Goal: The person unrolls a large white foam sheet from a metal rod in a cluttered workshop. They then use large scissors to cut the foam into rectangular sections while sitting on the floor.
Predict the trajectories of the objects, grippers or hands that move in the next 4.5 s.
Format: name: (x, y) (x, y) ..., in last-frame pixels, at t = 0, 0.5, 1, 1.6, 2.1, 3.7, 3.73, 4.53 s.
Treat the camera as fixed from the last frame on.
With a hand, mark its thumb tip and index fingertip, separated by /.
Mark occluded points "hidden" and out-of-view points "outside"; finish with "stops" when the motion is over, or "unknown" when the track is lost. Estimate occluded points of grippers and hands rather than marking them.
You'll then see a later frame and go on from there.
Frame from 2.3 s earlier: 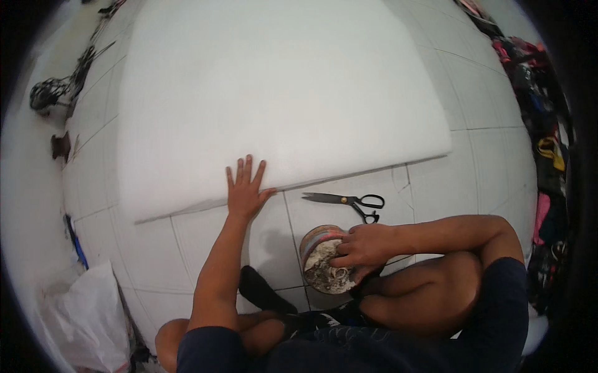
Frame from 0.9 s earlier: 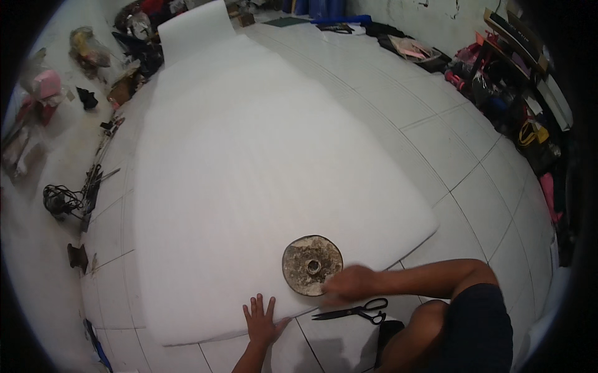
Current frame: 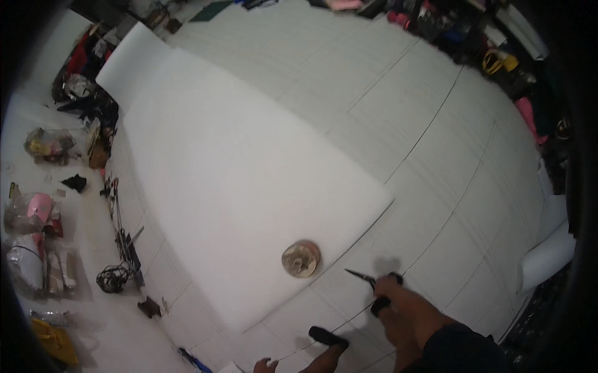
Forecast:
large black scissors: (368, 279) (484, 261) (522, 185) (465, 45) outside (174, 28) (174, 29) (176, 49)
long white foam sheet: (234, 177) (234, 177) (234, 177) (234, 177) (234, 177) (234, 177) (234, 177) (168, 62)
left hand: (277, 360)/(269, 357) (294, 338)/(286, 332) (340, 187)/(326, 192) (307, 89)/(307, 108) (248, 25)/(248, 39) (175, 24)/(179, 26) (176, 25)/(180, 26) (183, 54)/(187, 55)
right hand: (378, 295)/(381, 291) (481, 283)/(485, 284) (524, 209)/(524, 218) (462, 48)/(470, 53) outside (178, 22)/(179, 20) (177, 23)/(179, 22) (176, 50)/(179, 49)

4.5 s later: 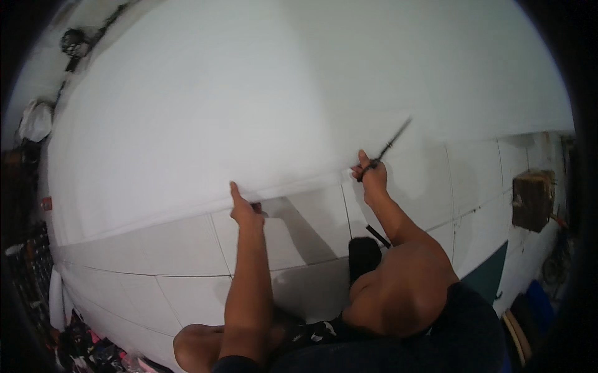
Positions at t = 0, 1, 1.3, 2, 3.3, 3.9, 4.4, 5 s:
large black scissors: (381, 155) (392, 151) (334, 175) (354, 163) (334, 151) (354, 141) (359, 216) (346, 201)
long white foam sheet: (290, 98) (294, 97) (241, 105) (202, 104) (299, 90) (326, 56) stops
left hand: (231, 183)/(243, 187) (226, 181)/(240, 187) (231, 180)/(243, 193) (236, 182)/(245, 193) (228, 184)/(241, 189) (311, 195)/(311, 171) (315, 193)/(312, 172) (327, 191)/(320, 170)
right hand: (362, 151)/(365, 162) (365, 176)/(379, 176) (335, 189)/(339, 162) (372, 173)/(369, 158) (336, 178)/(350, 159) (357, 172)/(372, 162) (364, 248)/(365, 254) (339, 224)/(347, 232)

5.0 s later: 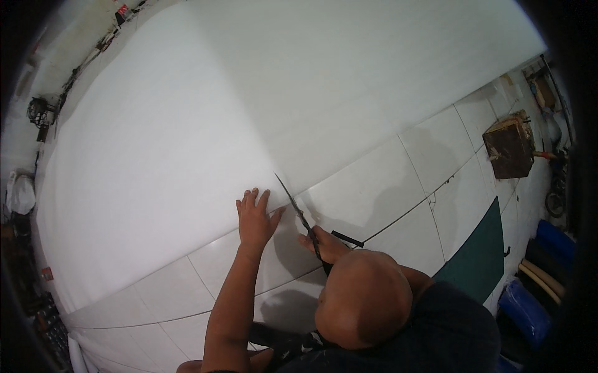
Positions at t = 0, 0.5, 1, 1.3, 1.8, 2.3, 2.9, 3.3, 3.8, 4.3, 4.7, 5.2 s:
large black scissors: (301, 214) (300, 214) (297, 208) (289, 195) (279, 176) (266, 157) (253, 123) (248, 121) (239, 101) (226, 85) (221, 71) (224, 73)
left hand: (279, 210)/(266, 192) (278, 209)/(266, 193) (277, 213)/(267, 195) (278, 219)/(268, 196) (282, 223)/(268, 196) (285, 224)/(268, 196) (287, 223)/(269, 197) (296, 216)/(277, 187) (301, 215)/(287, 184) (298, 217)/(287, 187) (298, 199)/(275, 172) (246, 115)/(213, 105)
right hand: (299, 238)/(312, 242) (299, 237)/(310, 242) (294, 228)/(309, 236) (286, 214)/(303, 223) (275, 192)/(292, 205) (261, 169)/(279, 185) (243, 135)/(262, 155) (242, 130)/(260, 147) (230, 108)/(249, 124) (217, 88)/(234, 104) (212, 76)/(225, 89) (217, 80)/(229, 96)

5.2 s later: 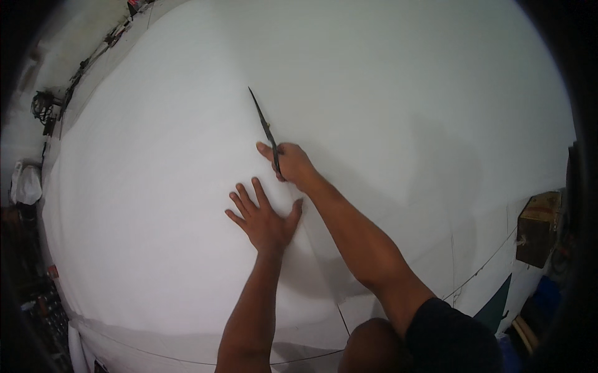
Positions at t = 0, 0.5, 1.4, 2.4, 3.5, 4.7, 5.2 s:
large black scissors: (268, 131) (265, 129) (242, 74) (220, 25) (277, 51) hidden hidden
long white foam sheet: (308, 135) (308, 135) (308, 135) (308, 135) (308, 135) (308, 135) (438, 102)
left hand: (297, 202)/(252, 181) (299, 220)/(259, 197) (210, 82)/(189, 77) (219, 94)/(196, 85) (216, 85)/(194, 77) (185, 372)/(177, 361) outside/(205, 364)
right hand: (259, 144)/(274, 167) (263, 161)/(280, 177) (236, 98)/(255, 120) (221, 45)/(236, 59) (289, 109)/(306, 113) (385, 317)/(386, 307) (374, 279)/(370, 254)

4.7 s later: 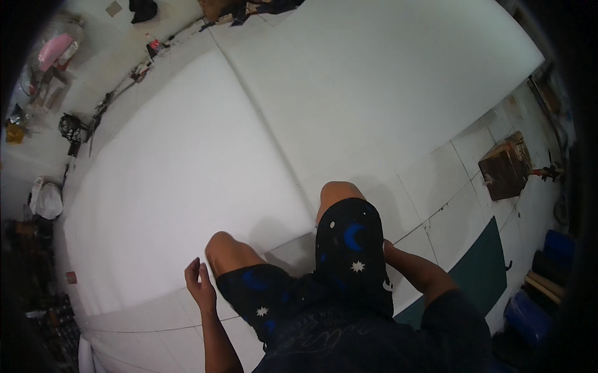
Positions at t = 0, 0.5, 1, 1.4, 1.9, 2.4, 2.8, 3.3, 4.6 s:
long white foam sheet: (378, 98) (383, 97) (392, 56) outside hidden hidden hidden hidden (35, 265)
left hand: (201, 265)/(197, 259) (230, 256)/(219, 246) (249, 282)/(240, 271) (263, 348)/(248, 329) unknown
right hand: (367, 252)/(367, 246) (341, 207)/(335, 190) (386, 135)/(383, 139) (420, 36)/(406, 37) (46, 145)/(44, 85) (51, 132)/(76, 107) (98, 62)/(117, 58) (43, 139)/(54, 131) (45, 250)/(48, 247)

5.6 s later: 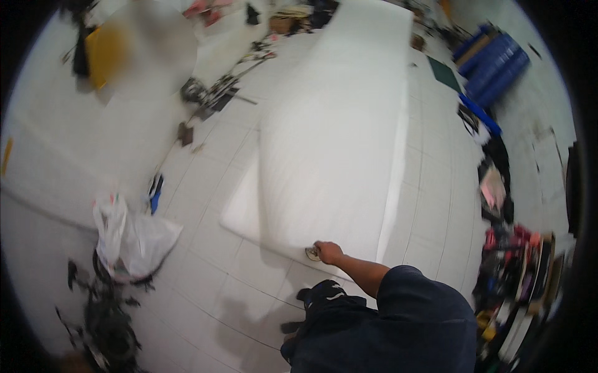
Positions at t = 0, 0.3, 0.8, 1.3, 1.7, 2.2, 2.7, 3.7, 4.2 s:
round metal tin can: (313, 253) (313, 253) (313, 253) (313, 253) (313, 253) (313, 253) (316, 251) (305, 279) (298, 276)
long white foam sheet: (336, 135) (328, 152) (333, 172) (323, 207) (319, 206) (324, 211) (315, 215) (314, 223) (333, 226)
left hand: (267, 359)/(267, 358) (213, 336)/(210, 333) (244, 272)/(242, 271) (250, 227)/(256, 223) (259, 223)/(252, 220) (285, 235)/(279, 236) (286, 236)/(278, 235) (280, 244)/(274, 246) (276, 244)/(271, 247)
right hand: (315, 249)/(316, 246) (323, 276)/(323, 273) (355, 264)/(355, 259) (354, 267)/(356, 264) (352, 267)/(354, 266) (321, 259)/(329, 257) (314, 251)/(321, 252) (298, 281)/(306, 279) (380, 282)/(380, 284)

